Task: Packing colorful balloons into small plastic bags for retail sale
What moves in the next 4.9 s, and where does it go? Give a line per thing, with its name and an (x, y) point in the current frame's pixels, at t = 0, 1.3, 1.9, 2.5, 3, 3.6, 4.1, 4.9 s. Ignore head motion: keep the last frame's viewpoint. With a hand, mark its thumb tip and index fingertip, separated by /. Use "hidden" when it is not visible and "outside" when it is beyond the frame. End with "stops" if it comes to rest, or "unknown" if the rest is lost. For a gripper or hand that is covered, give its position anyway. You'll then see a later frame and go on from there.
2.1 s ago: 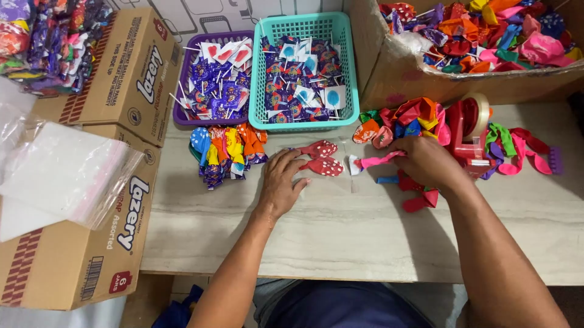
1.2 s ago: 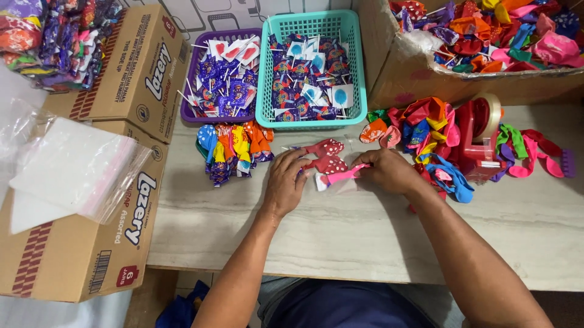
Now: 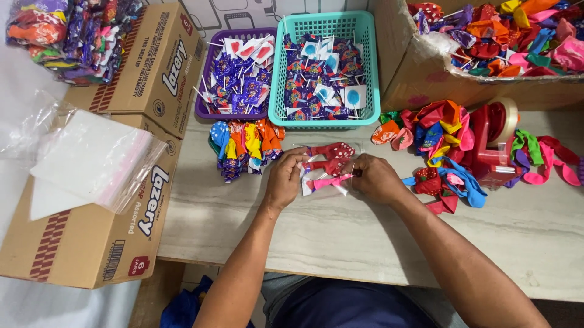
left hand: (297, 164)/(309, 159) (308, 194)/(299, 173) (309, 189)/(310, 183) (316, 173)/(321, 158) (318, 171)/(322, 156) (328, 173)/(326, 152) (341, 176)/(339, 152) (302, 163)/(304, 154)
right hand: (348, 183)/(342, 175) (344, 188)/(335, 182) (352, 175)/(349, 165) (355, 171)/(346, 166) (359, 170)/(348, 159) (352, 165)/(354, 166) (358, 168)/(363, 159) (354, 166)/(355, 153)

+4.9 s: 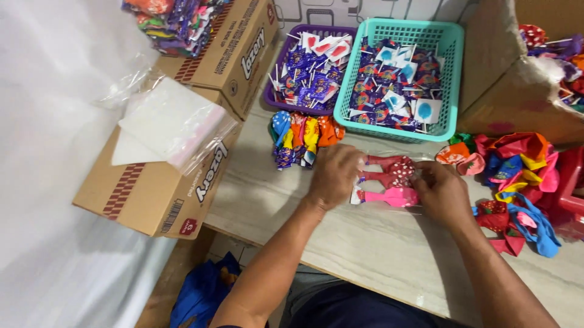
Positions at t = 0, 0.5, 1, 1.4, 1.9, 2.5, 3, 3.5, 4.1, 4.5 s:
clear plastic bag with red dotted balloons: (387, 181) (384, 181) (384, 180) (389, 182) (399, 183) (399, 179) (394, 180) (392, 180) stops
yellow balloon with lollipop: (288, 139) (288, 139) (284, 130) (365, 141) (409, 173) (455, 168) (444, 183) (415, 185) (385, 185) (387, 184)
left hand: (363, 165)/(365, 157) (290, 148)/(281, 148) (277, 135)/(276, 137) (346, 150)/(346, 145) (394, 169)/(397, 163) (384, 173)/(386, 162) (372, 181)/(373, 172) (365, 177)/(372, 172) (357, 176)/(369, 170) (366, 184)/(372, 174)
right hand: (412, 180)/(417, 167) (411, 174)/(410, 170) (417, 172)/(414, 168) (420, 162)/(419, 150) (426, 174)/(422, 173) (483, 178)/(479, 169) (473, 188)/(464, 180) (444, 189)/(435, 185) (405, 188)/(395, 179) (409, 191)/(403, 177)

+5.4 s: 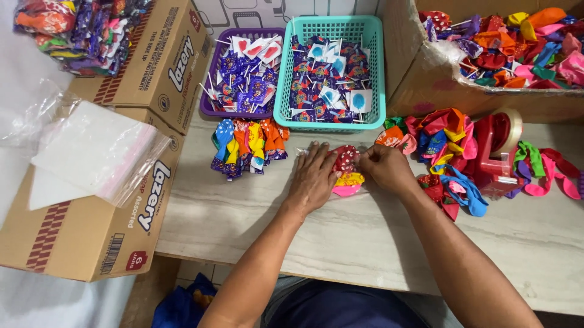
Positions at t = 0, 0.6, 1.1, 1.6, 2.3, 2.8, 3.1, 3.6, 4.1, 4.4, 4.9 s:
clear plastic bag with red dotted balloons: (339, 170) (332, 173) (327, 177) (327, 176) (343, 175) stops
blue dotted balloon with lollipop: (224, 136) (224, 136) (221, 144) (230, 127) (341, 143) (351, 158) (346, 154) (353, 159) (357, 159) (388, 152) (387, 162)
left hand: (338, 172)/(336, 154) (297, 155)/(298, 148) (215, 163)/(212, 157) (226, 147)/(225, 139) (340, 156)/(340, 151) (330, 148)/(337, 151) (322, 146)/(323, 147) (334, 152)/(333, 150) (335, 154)/(338, 149) (322, 151)/(323, 148) (313, 158)/(313, 157)
right hand: (356, 161)/(360, 163) (364, 158)/(366, 164) (344, 158)/(346, 164) (341, 159)/(344, 165) (355, 153)/(347, 153) (362, 151)/(358, 145) (362, 163)/(362, 153) (366, 158)/(358, 147) (377, 163)/(372, 156) (411, 153)/(403, 145) (409, 159)/(403, 153)

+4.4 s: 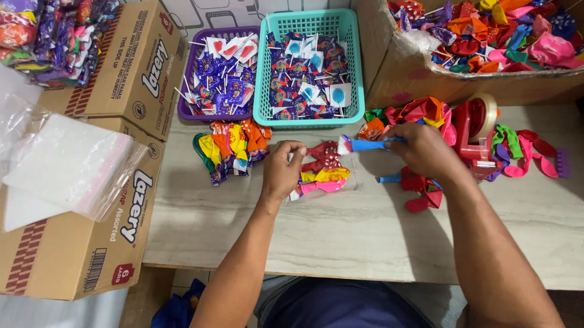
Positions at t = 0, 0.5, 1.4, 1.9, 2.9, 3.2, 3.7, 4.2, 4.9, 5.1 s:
clear plastic bag with red dotted balloons: (322, 169) (324, 169) (319, 170) (320, 169) (321, 168) (321, 168) (322, 168) (322, 167) (308, 175) (306, 174)
blue dotted balloon with lollipop: (369, 145) (368, 155) (338, 161) (320, 163) (324, 165) (319, 168) (326, 167) stops
left hand: (303, 148)/(304, 146) (295, 156)/(295, 155) (288, 157)/(293, 155) (290, 161)/(295, 154) (298, 166)/(301, 156) (298, 166)/(302, 155) (300, 165)/(303, 153) (313, 165)/(310, 144) (228, 167)/(219, 162) (214, 171)/(206, 163)
right hand: (390, 145)/(383, 137) (389, 151)/(383, 145) (354, 157)/(349, 156) (332, 165)/(326, 160) (341, 158)/(332, 135) (335, 164)/(335, 139) (338, 159)/(338, 140) (335, 158)/(336, 141) (339, 146)/(338, 140) (329, 147)/(328, 148)

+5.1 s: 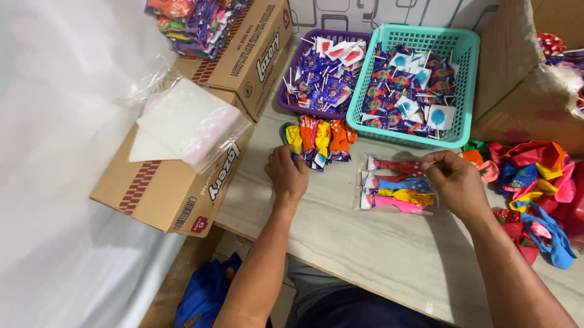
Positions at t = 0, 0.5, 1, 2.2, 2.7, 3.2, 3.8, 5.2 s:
clear plastic bag with red dotted balloons: (398, 184) (399, 184) (400, 184) (428, 189) (428, 189) (428, 189) (428, 189) (410, 183)
yellow printed balloon with lollipop: (294, 138) (297, 143) (317, 126) (404, 143) (420, 148) (429, 172) (449, 176) (409, 174)
left hand: (299, 158)/(294, 149) (296, 160)/(293, 147) (311, 145)/(304, 138) (419, 162)/(415, 155) (416, 167)/(421, 157) (416, 169)/(424, 161) (423, 178)/(434, 169) (367, 169)/(375, 163)
right hand: (424, 164)/(421, 165) (423, 166)/(420, 169) (418, 168)/(414, 164) (424, 174)/(428, 163) (445, 164)/(437, 151) (452, 172)/(436, 171) (468, 184)/(458, 180) (421, 183)/(417, 174)

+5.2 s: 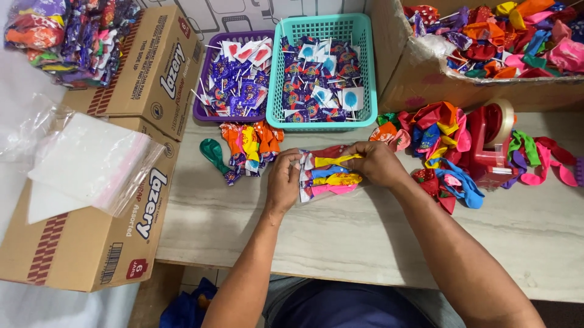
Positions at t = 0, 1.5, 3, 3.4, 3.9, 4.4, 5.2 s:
clear plastic bag with red dotted balloons: (329, 171) (334, 168) (324, 175) (317, 177) (318, 177) (336, 179) (336, 179)
yellow printed balloon with lollipop: (332, 161) (335, 157) (315, 165) (315, 165) (315, 165) hidden hidden
dark green balloon with lollipop: (214, 155) (214, 155) (196, 155) (204, 158) (199, 133) (307, 141) (346, 155)
left hand: (295, 165)/(301, 157) (322, 165)/(321, 149) (230, 152)/(234, 156) (223, 168)/(211, 164) (224, 146)/(223, 146) (326, 150)/(323, 152) (343, 164)/(342, 164)
right hand: (344, 167)/(340, 159) (358, 151)/(353, 150) (356, 142)/(357, 150) (331, 150)/(334, 156) (328, 156)/(328, 155) (329, 167)/(328, 160) (342, 155)/(341, 151)

